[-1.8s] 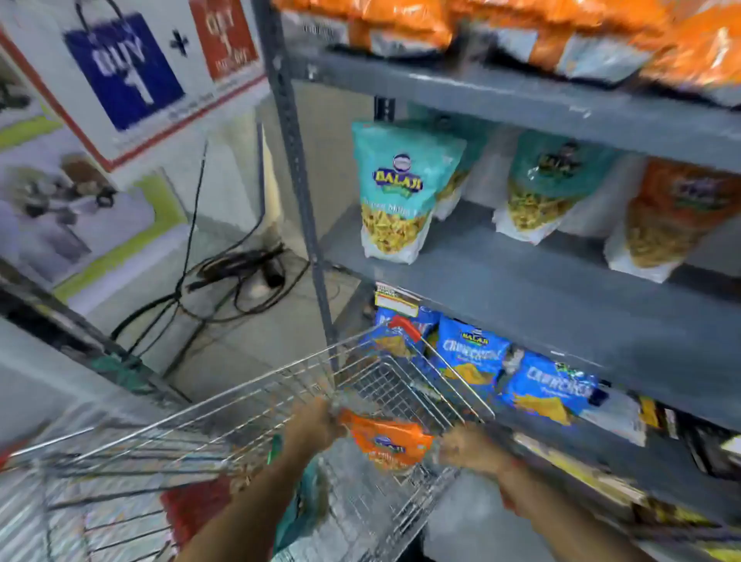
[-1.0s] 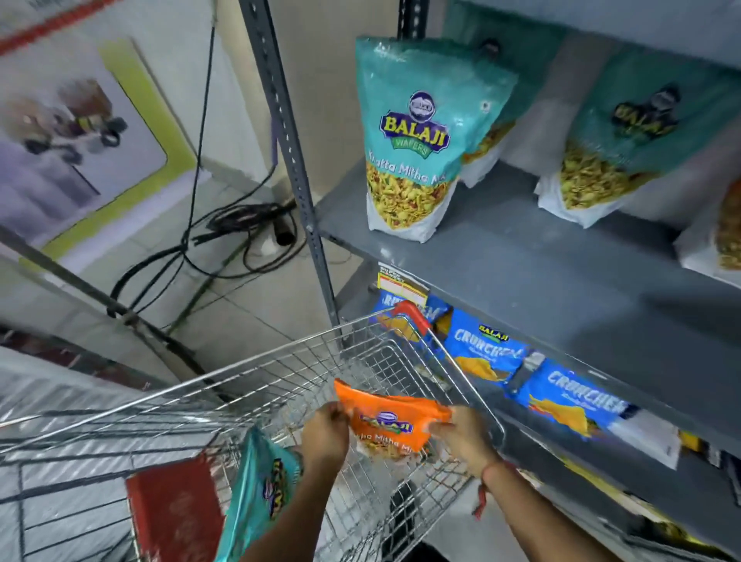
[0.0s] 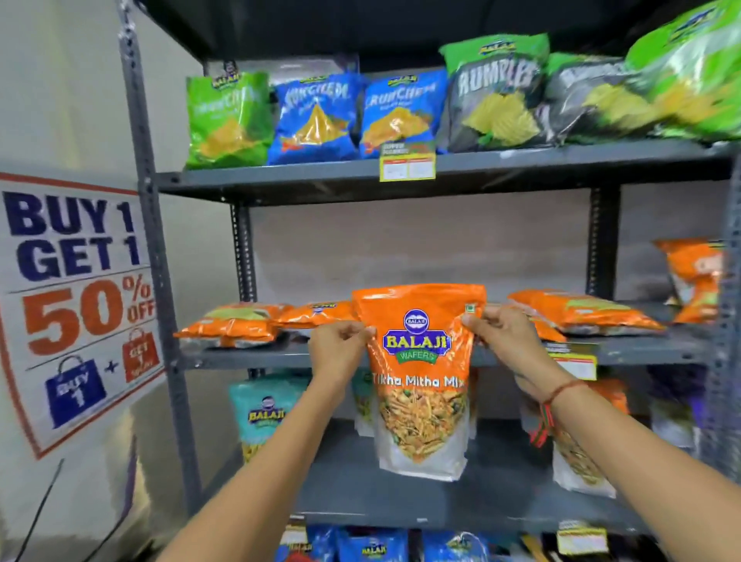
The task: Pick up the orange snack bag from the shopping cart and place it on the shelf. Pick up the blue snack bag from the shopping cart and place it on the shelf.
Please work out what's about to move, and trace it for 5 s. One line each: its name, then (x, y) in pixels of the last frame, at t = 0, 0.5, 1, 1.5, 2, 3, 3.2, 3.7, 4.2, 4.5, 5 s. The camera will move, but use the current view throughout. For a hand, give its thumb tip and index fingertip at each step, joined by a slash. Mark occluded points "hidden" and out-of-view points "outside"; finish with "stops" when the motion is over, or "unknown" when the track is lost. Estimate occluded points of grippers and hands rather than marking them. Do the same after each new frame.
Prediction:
orange Balaji Tikha Mitha Mix bag: (419, 377) (440, 412) (478, 440) (472, 433) stops
teal Balaji Khatta Mitha Mix bag: hidden hidden hidden hidden hidden outside outside outside (315, 496) (365, 396) (370, 382)
left hand: (372, 325)/(372, 331) (401, 366)/(401, 371) (449, 414)/(454, 420) (448, 408)/(449, 411) (361, 423)/(354, 419) outside outside outside (263, 464)/(268, 483) (317, 354)/(321, 354) (328, 333)/(329, 337)
right hand: (460, 316)/(459, 325) (480, 355)/(477, 361) (508, 400)/(510, 412) (499, 397)/(500, 401) (412, 385)/(418, 382) outside outside outside (345, 457)/(368, 473) (394, 351)/(402, 367) (399, 343)/(401, 356)

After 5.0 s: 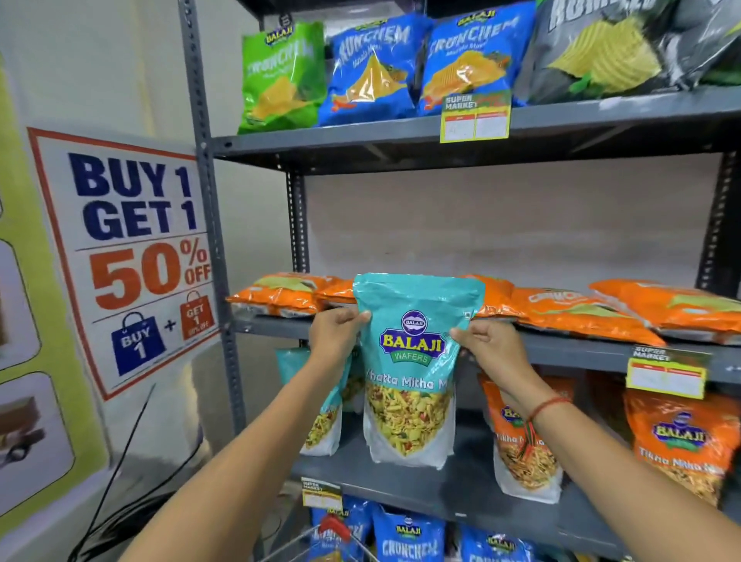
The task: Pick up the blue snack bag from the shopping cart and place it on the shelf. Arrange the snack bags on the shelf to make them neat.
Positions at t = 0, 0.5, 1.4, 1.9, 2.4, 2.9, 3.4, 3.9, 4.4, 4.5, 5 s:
teal Balaji Khatta Mitha Mix bag: (412, 369) (410, 428) (421, 414) stops
left hand: (370, 312)/(372, 315) (376, 396)/(379, 402) (413, 450)/(395, 430) (398, 458)/(388, 440) (459, 457)/(450, 445) (519, 477)/(491, 452) (522, 472)/(500, 454) (632, 520)/(612, 498) (691, 503)/(644, 480) (687, 502)/(641, 484) (647, 515)/(607, 482)
right hand: (449, 330)/(450, 344) (438, 405)/(438, 415) (425, 466)/(431, 444) (413, 462)/(425, 442) (478, 486)/(495, 467) (552, 499)/(571, 478) (545, 487)/(553, 463) (674, 543)/(687, 521) (705, 526)/(717, 502) (705, 527)/(709, 504) (708, 531)/(738, 522)

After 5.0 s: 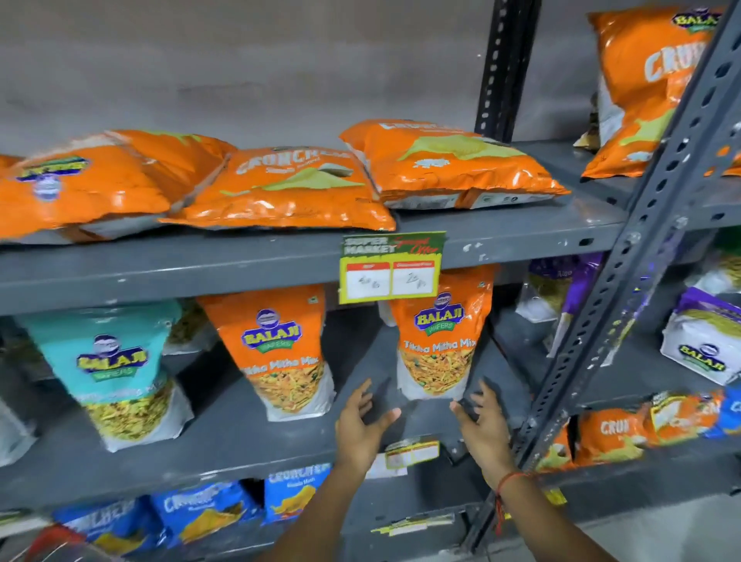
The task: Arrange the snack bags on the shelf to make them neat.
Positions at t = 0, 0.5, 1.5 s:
teal Balaji Khatta Mitha Mix bag: (12, 429) (12, 429) outside
left hand: (399, 413)/(372, 383) (24, 520)/outside outside
right hand: (453, 406)/(480, 383) (173, 507)/(201, 463) outside/(6, 437)

